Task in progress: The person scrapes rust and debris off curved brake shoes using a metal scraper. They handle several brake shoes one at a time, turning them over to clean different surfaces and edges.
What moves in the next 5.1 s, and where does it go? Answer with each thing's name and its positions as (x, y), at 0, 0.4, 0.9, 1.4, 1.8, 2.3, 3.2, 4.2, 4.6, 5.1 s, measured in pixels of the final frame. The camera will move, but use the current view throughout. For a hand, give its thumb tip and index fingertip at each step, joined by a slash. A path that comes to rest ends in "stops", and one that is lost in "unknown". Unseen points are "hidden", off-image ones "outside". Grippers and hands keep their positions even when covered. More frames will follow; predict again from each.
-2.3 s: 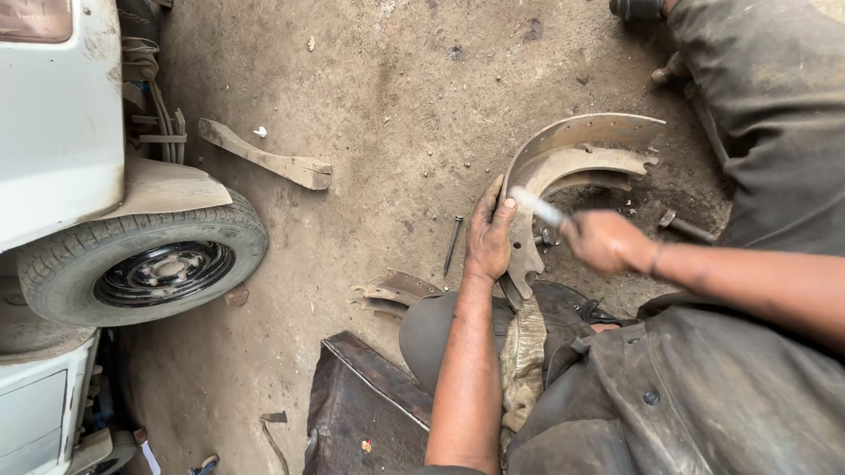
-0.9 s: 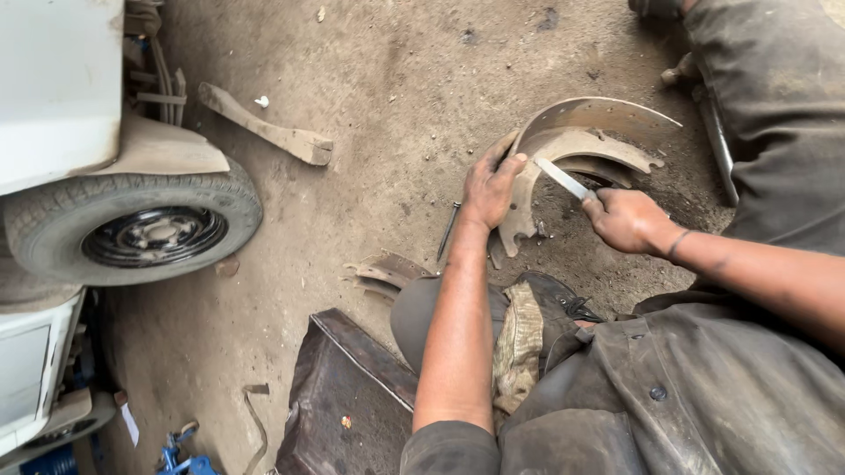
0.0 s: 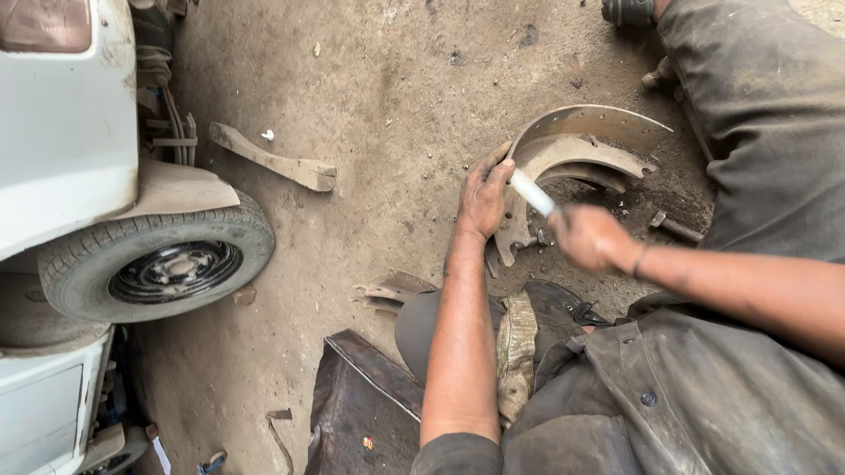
flat metal scraper: (539, 198) (541, 190) (542, 186) (544, 187) (549, 184) (558, 178) (554, 179) (579, 179) (566, 175) (609, 166)
left hand: (508, 163)/(508, 143) (507, 165)/(506, 146) (510, 169)/(509, 149) (515, 169)/(510, 148) (515, 170)/(512, 148) (513, 173)/(511, 151) (512, 171)/(511, 150) (526, 172)/(520, 152) (536, 171)/(519, 150) (542, 185)/(524, 146)
right hand: (555, 215)/(564, 229) (550, 202)/(559, 208) (552, 202)/(562, 202) (560, 205)/(570, 204) (565, 197)/(574, 194) (566, 200)/(573, 199) (563, 200)/(575, 206) (595, 197)/(611, 191) (594, 196)/(608, 193) (624, 201)/(638, 202)

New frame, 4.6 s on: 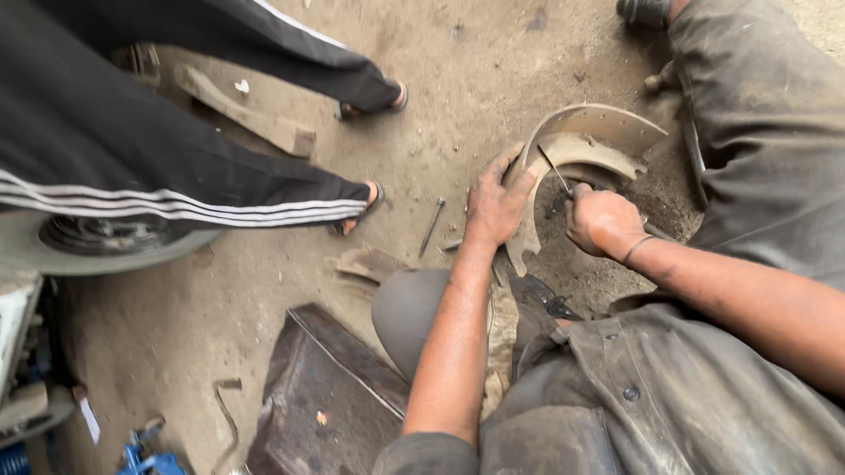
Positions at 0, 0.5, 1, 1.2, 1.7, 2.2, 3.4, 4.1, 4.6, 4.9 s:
flat metal scraper: (558, 175) (599, 172) (648, 180) (602, 170) (612, 175) (583, 165) (617, 148) (636, 109) (660, 120) (642, 106)
left hand: (536, 169)/(520, 144) (540, 184)/(526, 141) (536, 182)/(522, 140) (534, 185)/(521, 143) (533, 188)/(522, 144) (532, 187)/(518, 144) (550, 183)/(532, 139) (533, 185)/(520, 136) (525, 179)/(524, 133) (525, 177)/(524, 136)
right hand: (584, 201)/(596, 199) (609, 209)/(622, 212) (624, 209)/(643, 221) (612, 204)/(626, 208) (616, 212)/(630, 215) (587, 193)/(605, 199) (610, 178)/(621, 187) (667, 129)/(675, 128) (674, 109)/(720, 130) (672, 95)/(721, 113)

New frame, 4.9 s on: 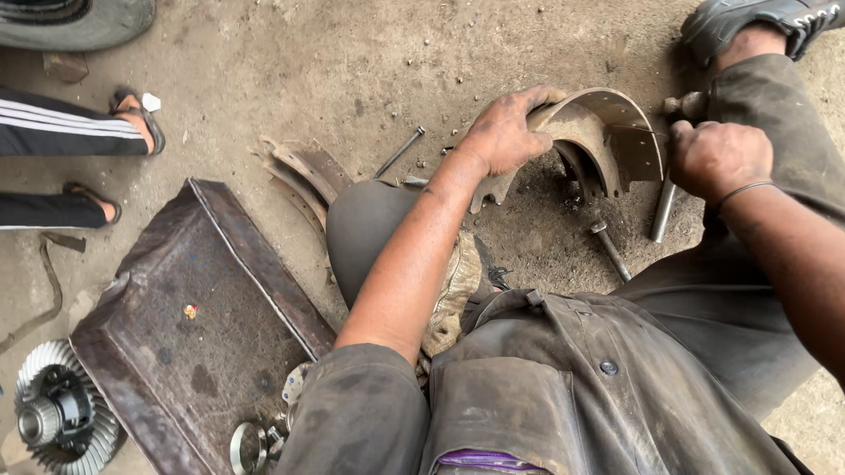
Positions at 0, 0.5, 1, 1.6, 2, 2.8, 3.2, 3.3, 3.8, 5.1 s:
flat metal scraper: (650, 131) (676, 144) (676, 136) (680, 149) (662, 125) (681, 161) (696, 149) (692, 153) (694, 161) (650, 136)
right hand: (681, 132)/(701, 166) (703, 132)/(734, 166) (700, 140)/(725, 168) (698, 158)/(722, 175) (697, 147)/(715, 167) (710, 147)/(736, 167) (717, 150)/(750, 179) (717, 158)/(749, 182) (715, 171)/(737, 187) (679, 140)/(697, 172)

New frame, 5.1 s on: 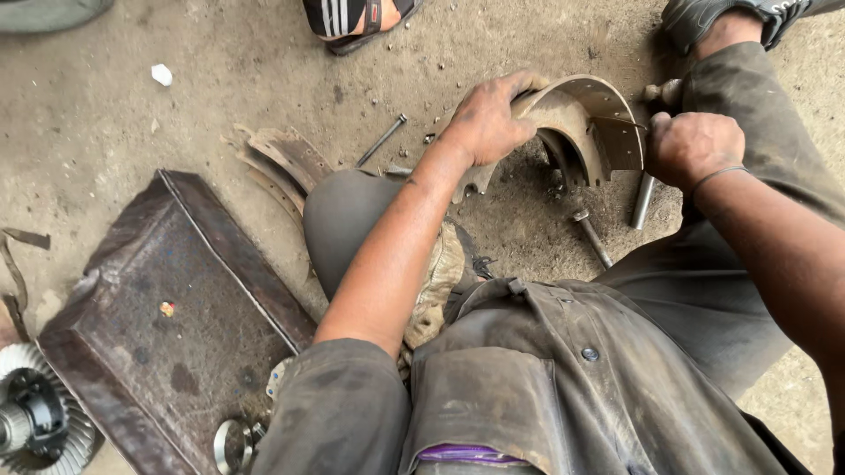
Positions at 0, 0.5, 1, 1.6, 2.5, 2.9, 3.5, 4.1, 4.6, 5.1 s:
rusty curved brake shoe: (569, 113) (578, 116) (590, 118) (595, 120) (595, 123) (589, 126) (595, 120) (602, 120) stops
flat metal scraper: (627, 124) (600, 166) (587, 158) (600, 169) (606, 190) (596, 190) (610, 173) (555, 155) (574, 168) (542, 165)
left hand: (523, 127)/(539, 92) (530, 130)/(548, 87) (536, 133)/(552, 94) (539, 136)/(554, 97) (541, 141)/(556, 101) (539, 140)/(555, 102) (540, 137)/(550, 99) (544, 142)/(554, 101) (557, 140)/(559, 104) (560, 136)/(555, 106)
right hand: (655, 128)/(671, 160) (592, 199)/(601, 212) (577, 195)/(583, 207) (569, 203)/(570, 210) (573, 202)/(570, 216) (566, 221)/(569, 231) (573, 199)/(576, 211) (561, 176)/(564, 187) (557, 183)/(554, 202) (542, 173)/(542, 184)

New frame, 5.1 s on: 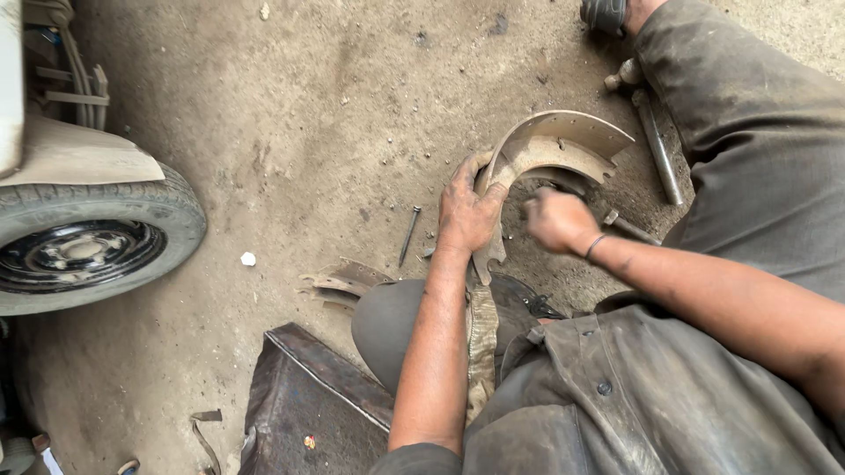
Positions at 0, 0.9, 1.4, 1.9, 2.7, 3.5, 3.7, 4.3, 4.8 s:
rusty curved brake shoe: (536, 149) (530, 149) (528, 154) (523, 157) (526, 153) (524, 156) stops
flat metal scraper: (531, 193) (551, 181) (517, 207) (524, 216) (522, 199) (530, 192) (550, 183) (537, 191) (581, 187)
left hand: (503, 184)/(490, 160) (494, 190)/(485, 161) (495, 177)/(485, 165) (481, 174)/(482, 166) (488, 172)/(486, 161) stops
right hand: (532, 202)/(543, 207) (543, 208)/(555, 224) (534, 216)/(549, 223) (526, 234)/(537, 239) (527, 214)/(538, 214) (541, 203)/(554, 215) (549, 207)/(562, 222) (550, 206)/(561, 223) (572, 220)/(580, 223)

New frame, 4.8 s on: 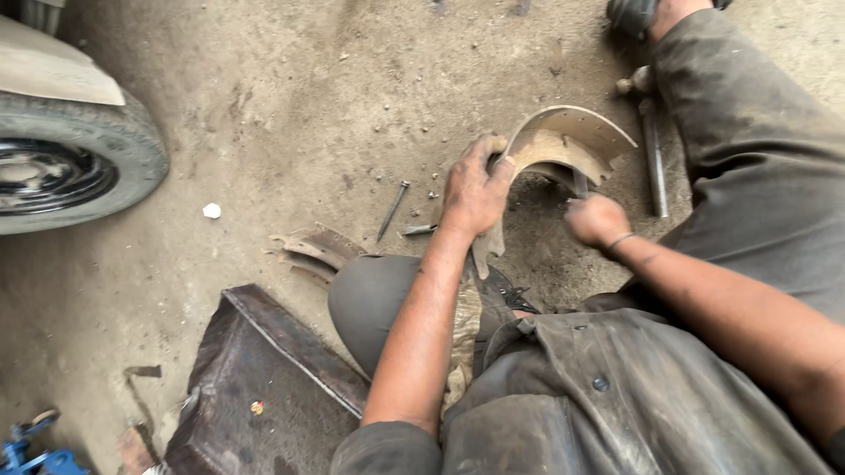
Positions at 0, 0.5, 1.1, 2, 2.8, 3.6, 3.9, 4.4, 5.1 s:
flat metal scraper: (580, 185) (586, 177) (520, 197) (588, 112) (559, 123) (592, 112) (585, 107) (561, 123) (593, 112)
left hand: (507, 156)/(504, 145) (505, 159)/(502, 145) (507, 158)/(503, 148) (518, 155)/(515, 148) (525, 154)/(521, 144) (528, 143)/(527, 151) (526, 140)/(526, 148) (526, 147)/(527, 153) (518, 149)/(519, 149)
right hand: (566, 216)/(573, 220) (567, 205)/(572, 221) (531, 206)/(540, 205) (618, 99)/(633, 100) (608, 113)/(615, 105) (624, 110)/(648, 110) (616, 110)/(637, 106) (596, 119)/(603, 107) (629, 116)/(639, 116)

